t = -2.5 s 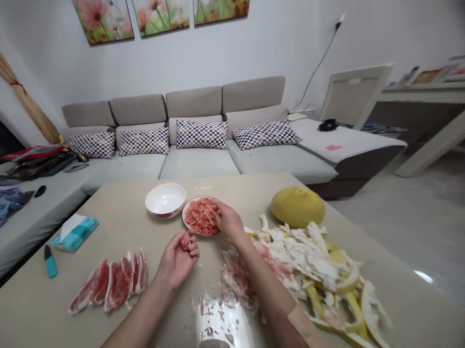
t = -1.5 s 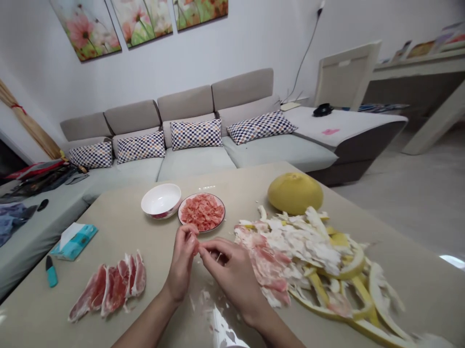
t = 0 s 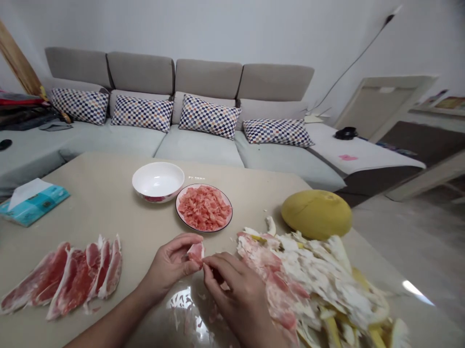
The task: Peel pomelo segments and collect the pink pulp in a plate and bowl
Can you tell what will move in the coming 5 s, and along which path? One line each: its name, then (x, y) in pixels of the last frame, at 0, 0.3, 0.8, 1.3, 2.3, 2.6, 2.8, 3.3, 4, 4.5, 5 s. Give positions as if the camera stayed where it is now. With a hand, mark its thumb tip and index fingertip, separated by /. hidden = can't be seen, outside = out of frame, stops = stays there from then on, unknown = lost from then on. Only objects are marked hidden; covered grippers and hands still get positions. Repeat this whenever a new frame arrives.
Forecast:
left hand: (198, 263)/(199, 241) (199, 267)/(202, 242) (192, 263)/(198, 240) (194, 259)/(197, 236) (194, 253)/(197, 230) (203, 272)/(200, 236) (198, 259)/(194, 227) (191, 253)/(199, 243) (190, 260)/(202, 257) (188, 243)/(195, 235) (190, 257)/(204, 253)
right hand: (210, 265)/(201, 266) (213, 265)/(204, 268) (219, 259)/(214, 262) (205, 257)/(202, 258) (221, 256)/(231, 273) (204, 256)/(201, 243) (201, 257)/(198, 245) (206, 253)/(205, 243) (209, 258)/(204, 262) (206, 259)/(201, 264) (204, 260)/(199, 263)

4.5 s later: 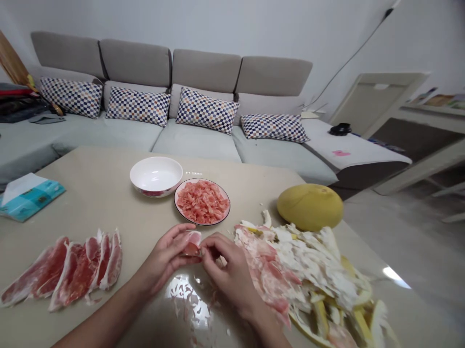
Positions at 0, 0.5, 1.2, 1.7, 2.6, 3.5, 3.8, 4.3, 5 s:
small pink pomelo segment piece: (193, 245) (195, 245) (194, 251) (191, 242) (173, 277) (191, 244) (192, 246) (193, 254) (192, 256)
left hand: (188, 235)/(194, 227) (190, 249)/(203, 245) (191, 252)/(196, 257) (190, 246)/(194, 247) (176, 232)/(181, 235) (194, 246)/(194, 238) (197, 248)/(195, 239) (192, 248)/(197, 237) (190, 249)/(197, 247)
right hand: (205, 251)/(201, 255) (204, 251)/(198, 255) (200, 255)/(194, 258) (197, 250)/(194, 246) (187, 265)/(185, 272) (203, 248)/(197, 249) (204, 246)/(200, 250) (202, 243)/(200, 249) (198, 243)/(199, 251)

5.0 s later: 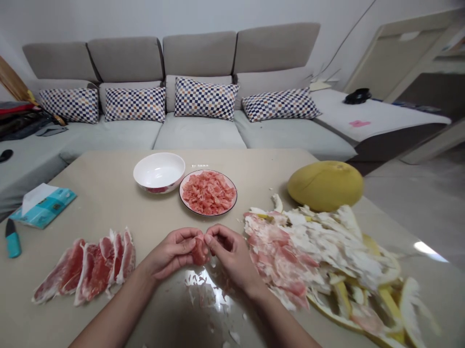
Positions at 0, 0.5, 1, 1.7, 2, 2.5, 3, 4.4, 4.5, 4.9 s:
small pink pomelo segment piece: (200, 248) (198, 238) (203, 240) (201, 237) (202, 237) (202, 238) (203, 233) (198, 235) (196, 235) (192, 231)
left hand: (198, 241)/(204, 239) (205, 244)/(198, 227) (202, 237)/(203, 229) (202, 240)/(205, 231) (203, 240)/(206, 231) (198, 232)/(202, 228) (202, 239)/(203, 227) (203, 238)/(201, 227) (203, 237)/(202, 227) (195, 229)/(198, 220)
right hand: (205, 235)/(207, 242) (204, 234)/(205, 240) (211, 231)/(212, 243) (204, 236)/(206, 244) (208, 233)/(211, 244) (210, 230)/(212, 243) (205, 233)/(209, 237) (211, 231)/(210, 235) (212, 235)/(209, 237) (233, 217)/(229, 212)

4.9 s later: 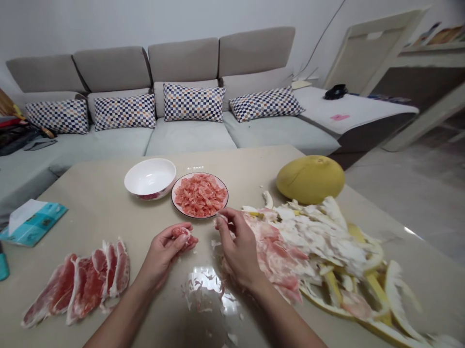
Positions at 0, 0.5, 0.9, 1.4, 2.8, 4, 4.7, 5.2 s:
small pink pomelo segment piece: (184, 236) (186, 236) (189, 241) (193, 245) (188, 240) (183, 233) (186, 238) (175, 227)
left hand: (186, 234)/(189, 224) (192, 242)/(194, 227) (197, 245)/(198, 236) (191, 245)/(195, 238) (183, 234)/(193, 222) (184, 235)/(183, 228) (189, 240)/(191, 227) (176, 228)/(177, 217)
right hand: (222, 218)/(218, 214) (199, 238)/(195, 230) (204, 240)/(200, 241) (206, 238)/(204, 243) (209, 233)/(202, 232) (194, 251)/(188, 251) (208, 238)/(205, 244) (209, 242)/(204, 243)

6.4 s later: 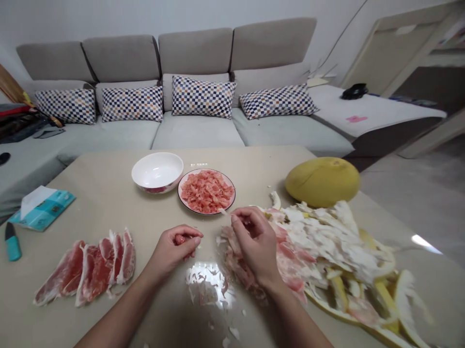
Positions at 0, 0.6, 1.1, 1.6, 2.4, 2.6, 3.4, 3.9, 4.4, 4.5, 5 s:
small pink pomelo segment piece: (182, 239) (193, 178) (210, 231) (241, 333) (206, 275) (214, 204) (203, 189) (189, 198) (185, 216) (185, 217) (188, 229)
left hand: (201, 239)/(201, 239) (208, 171)/(204, 173) (210, 227)/(211, 212) (272, 347)/(260, 305) (220, 295)/(232, 289) (217, 218)/(230, 207) (207, 196)/(208, 180) (203, 191)/(200, 193) (190, 209)/(189, 207) (187, 212)/(186, 211) (195, 227)/(194, 224)
right hand: (236, 218)/(232, 219) (235, 214)/(236, 224) (233, 220)/(224, 216) (254, 311)/(237, 279) (214, 274)/(209, 278) (212, 202)/(208, 203) (204, 193)/(201, 189) (209, 175)/(204, 178) (210, 180)/(206, 181) (209, 178)/(207, 182) (200, 216)/(197, 218)

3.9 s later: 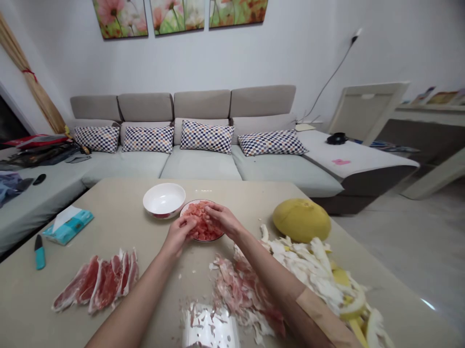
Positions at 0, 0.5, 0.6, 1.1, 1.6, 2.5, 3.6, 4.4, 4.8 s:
small pink pomelo segment piece: (188, 224) (184, 238) (184, 239) (186, 248) (185, 248) (190, 248) (186, 247) (189, 251) (186, 252)
left hand: (199, 219)/(197, 221) (188, 232)/(187, 231) (185, 235)/(185, 234) (191, 246)/(190, 245) (191, 252)/(191, 247) (186, 249)/(187, 245) (186, 248)/(187, 245) (186, 250)/(190, 248) (184, 249)/(188, 245)
right hand: (205, 207)/(201, 208) (207, 211)/(204, 211) (206, 208)/(204, 212) (195, 238)/(193, 240) (189, 246)/(191, 251) (197, 238)/(194, 244) (189, 252)/(187, 250) (196, 247)/(193, 251) (197, 241)/(194, 243)

